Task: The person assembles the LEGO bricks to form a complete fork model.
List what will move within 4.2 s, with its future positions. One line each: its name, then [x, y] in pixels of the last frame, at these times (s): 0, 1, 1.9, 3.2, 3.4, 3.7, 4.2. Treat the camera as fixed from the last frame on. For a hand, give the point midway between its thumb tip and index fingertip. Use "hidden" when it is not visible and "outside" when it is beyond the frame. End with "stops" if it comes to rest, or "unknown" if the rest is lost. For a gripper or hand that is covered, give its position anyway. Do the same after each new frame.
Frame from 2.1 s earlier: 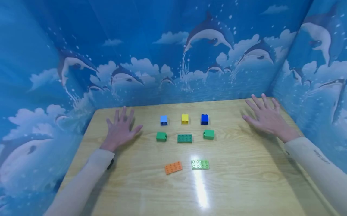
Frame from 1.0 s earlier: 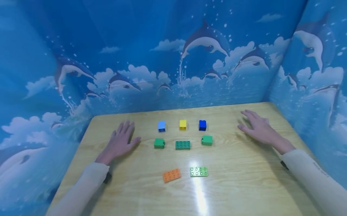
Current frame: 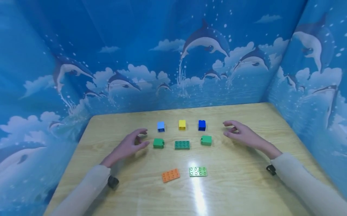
green square brick: [158, 143] [158, 143] [159, 143] [153, 142] [151, 141] [148, 141] [144, 141]
left hand: [147, 136] [157, 142] [159, 143] [151, 141] [149, 140] [147, 138] [141, 139]
right hand: [224, 127] [210, 138] [205, 141] stops

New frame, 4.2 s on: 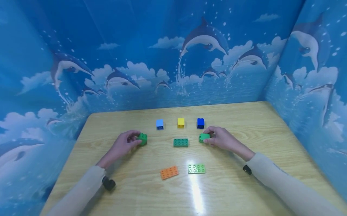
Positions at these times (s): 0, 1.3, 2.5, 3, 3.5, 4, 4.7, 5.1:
green square brick: [143, 139] [135, 141] stops
green square brick: [204, 139] [205, 138] [205, 139] [205, 137] [203, 136] [197, 134] [187, 133] [178, 133]
left hand: [140, 137] [134, 140] stops
right hand: [203, 139] [204, 139] [204, 140] [204, 138] [204, 136] [198, 134] [188, 133] [179, 133]

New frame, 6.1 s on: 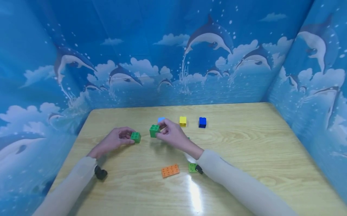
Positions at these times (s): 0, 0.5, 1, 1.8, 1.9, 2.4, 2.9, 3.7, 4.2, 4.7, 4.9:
green square brick: [155, 131] [143, 135] [138, 132] [134, 132] stops
right hand: [156, 131] [144, 136] [139, 131] [134, 132] [133, 132] [133, 133] [133, 133] [133, 133] [133, 133] [137, 133] [140, 133]

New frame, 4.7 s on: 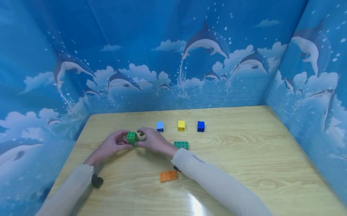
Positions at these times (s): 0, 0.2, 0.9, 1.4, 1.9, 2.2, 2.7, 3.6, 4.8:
orange flat plate: [169, 176] [169, 176] [169, 176] [169, 176] [169, 176] [169, 176] [169, 176] [173, 167] [174, 166]
light green flat plate: hidden hidden [198, 172] [198, 172] [198, 172] [198, 172] [197, 171] [191, 165] [191, 165]
left hand: [131, 140] [129, 140] [133, 154] [145, 156] [158, 166] [161, 173] [166, 178] [171, 169] [171, 168]
right hand: [135, 137] [139, 137] [161, 135] [179, 146] [193, 157] [199, 166] [200, 172] [195, 167] [195, 167]

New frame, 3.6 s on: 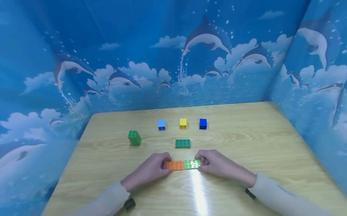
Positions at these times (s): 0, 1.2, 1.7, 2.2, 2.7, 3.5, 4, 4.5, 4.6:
right hand: [197, 165] [196, 165] [196, 165] [197, 158] [207, 130] [204, 120] [202, 122] stops

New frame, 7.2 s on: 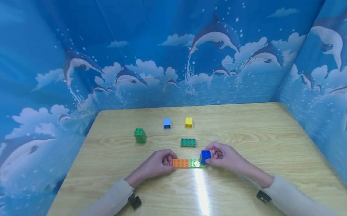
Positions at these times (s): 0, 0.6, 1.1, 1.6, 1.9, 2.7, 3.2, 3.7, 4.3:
right hand: [206, 157] [204, 162] [203, 163] [203, 163] [203, 163] [202, 162] [202, 162] [203, 154] [201, 135]

